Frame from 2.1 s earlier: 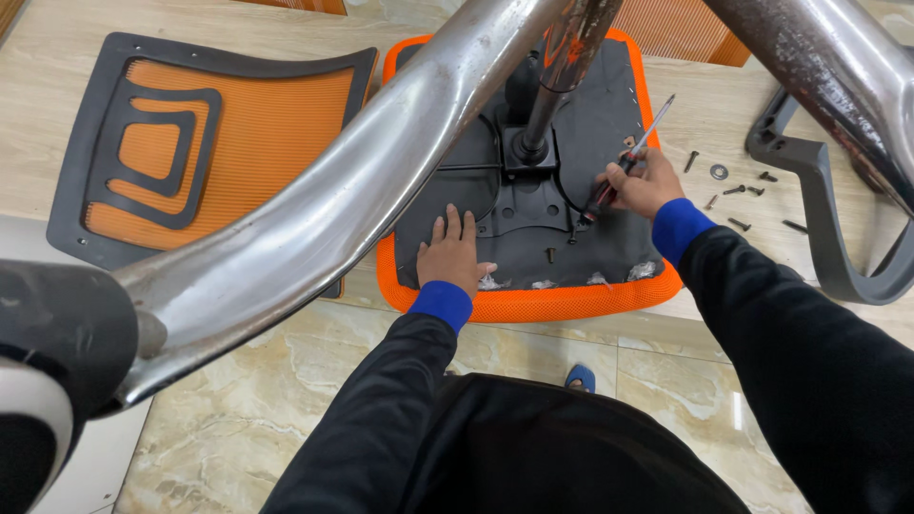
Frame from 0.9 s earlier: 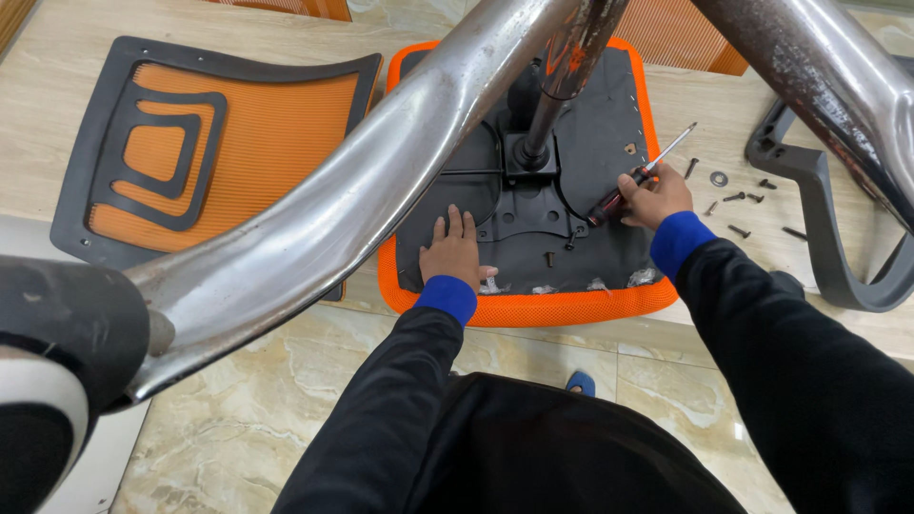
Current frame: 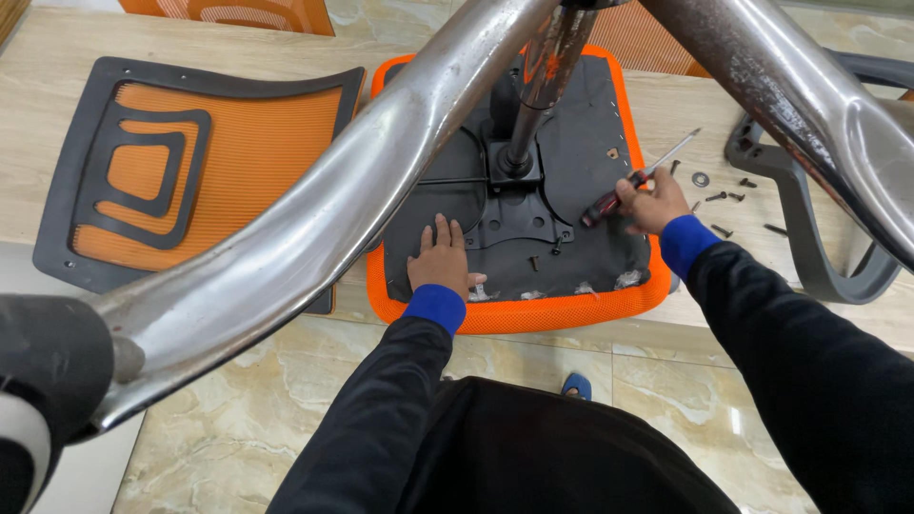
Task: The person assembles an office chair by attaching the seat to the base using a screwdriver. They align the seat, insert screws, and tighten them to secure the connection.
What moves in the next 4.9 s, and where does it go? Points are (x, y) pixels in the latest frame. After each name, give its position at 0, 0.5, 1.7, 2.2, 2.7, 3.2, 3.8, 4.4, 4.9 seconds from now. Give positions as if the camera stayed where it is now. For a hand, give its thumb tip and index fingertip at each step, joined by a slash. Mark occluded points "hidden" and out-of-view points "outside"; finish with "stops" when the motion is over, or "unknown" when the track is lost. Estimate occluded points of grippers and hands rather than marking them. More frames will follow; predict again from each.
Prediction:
red and black screwdriver: (636, 181) (676, 171) (616, 234) (600, 227) (600, 227) (600, 227) (600, 227) (600, 227) (609, 231)
small dark screw: (556, 251) (556, 251) (556, 251) (556, 251) (554, 252) (558, 234) (568, 227) stops
right hand: (627, 180)/(643, 181) (658, 165)/(670, 171) (597, 235)/(642, 213) (580, 233)/(600, 202) (559, 261)/(569, 244) (568, 238)/(568, 230) (577, 230)/(575, 226) (572, 224)/(574, 223) (590, 248)/(613, 220)

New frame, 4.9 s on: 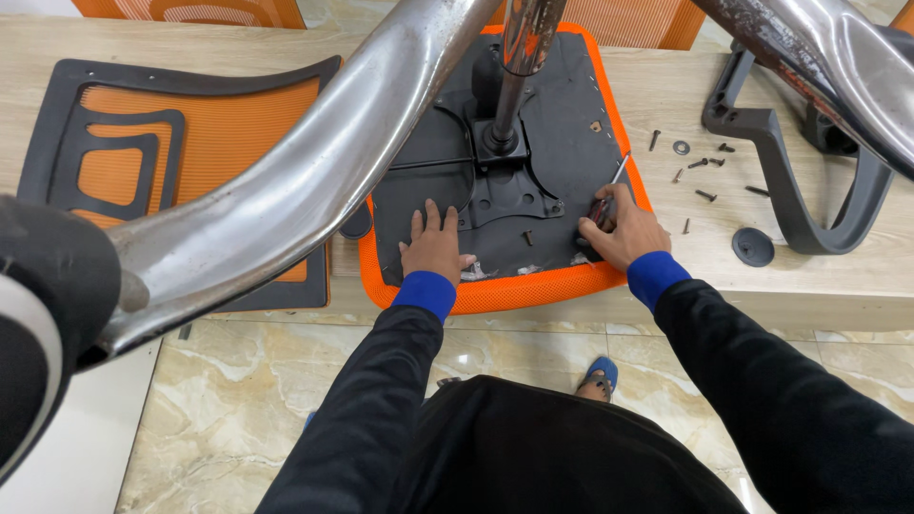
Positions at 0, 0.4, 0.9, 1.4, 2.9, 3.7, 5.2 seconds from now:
red and black screwdriver: (604, 203) (610, 209) (643, 167) (620, 147) (604, 151) (591, 160) (623, 165)
right hand: (583, 226)/(604, 198) (606, 250)/(593, 218) (634, 163)/(655, 130) (612, 160)/(654, 112) (616, 162)/(631, 110) (598, 166)/(608, 117) (628, 165)/(648, 107)

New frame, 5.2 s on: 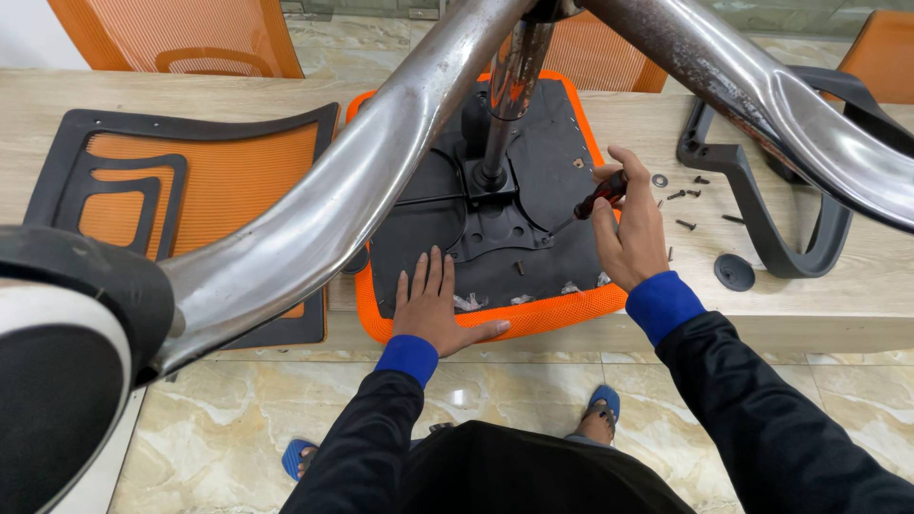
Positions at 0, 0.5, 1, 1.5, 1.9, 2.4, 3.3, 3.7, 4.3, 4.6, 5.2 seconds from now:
red and black screwdriver: (591, 201) (586, 204) (586, 215) (578, 208) (582, 208) (587, 210) (586, 207) (591, 215) (585, 220) (589, 217) (585, 209)
right hand: (601, 199)/(614, 148) (589, 199)/(596, 153) (591, 212)/(602, 169) (577, 204)/(590, 165) (579, 205)/(593, 166) (595, 201)/(613, 161) (597, 195)/(612, 157) (602, 211)/(618, 170) (586, 217)/(603, 179) (599, 213)/(614, 173) (587, 207)/(600, 170)

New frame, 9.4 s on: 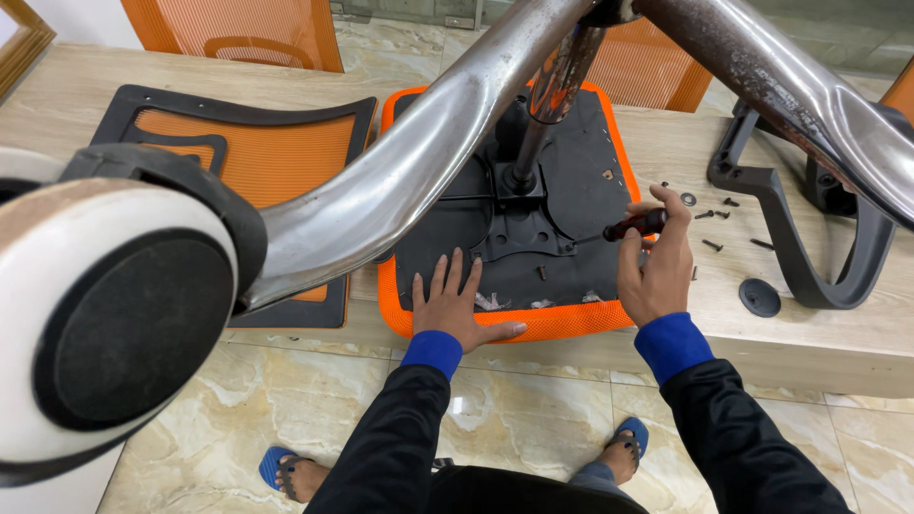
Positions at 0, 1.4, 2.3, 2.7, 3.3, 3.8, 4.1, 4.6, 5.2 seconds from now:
right hand: (631, 229)/(654, 189) (618, 224)/(640, 189) (627, 236)/(649, 208) (643, 231)/(667, 193) (613, 227)/(643, 197) (615, 226)/(638, 199) (636, 234)/(668, 198) (627, 229)/(649, 195) (645, 233)/(677, 197)

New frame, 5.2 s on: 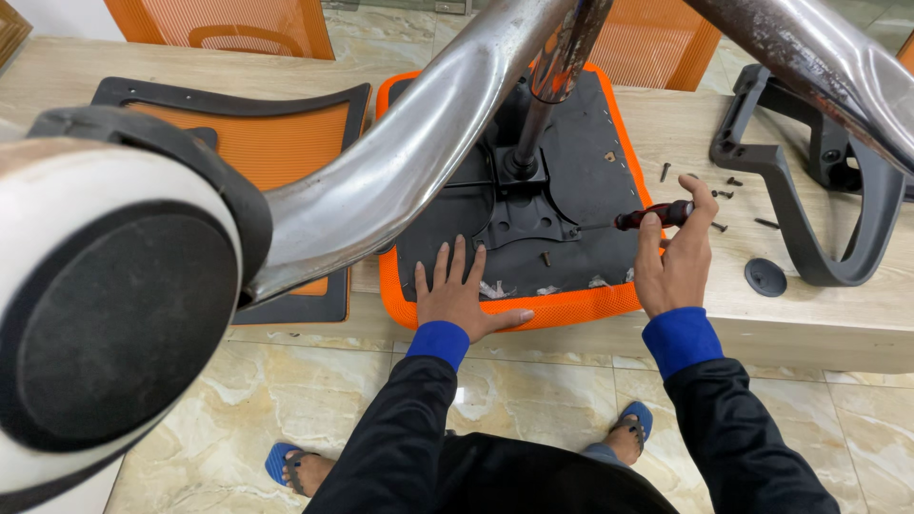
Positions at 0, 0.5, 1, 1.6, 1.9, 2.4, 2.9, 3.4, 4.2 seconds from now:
red and black screwdriver: (633, 220) (629, 209) (627, 207) (632, 211) (629, 216) (624, 205) (622, 216) (626, 215) (613, 217)
right hand: (652, 216)/(686, 177) (645, 197)/(669, 161) (641, 194)/(665, 165) (655, 199)/(686, 165) (643, 207)/(674, 173) (638, 200)/(674, 156) (629, 212)/(656, 177) (636, 211)/(665, 177) (618, 211)/(643, 186)

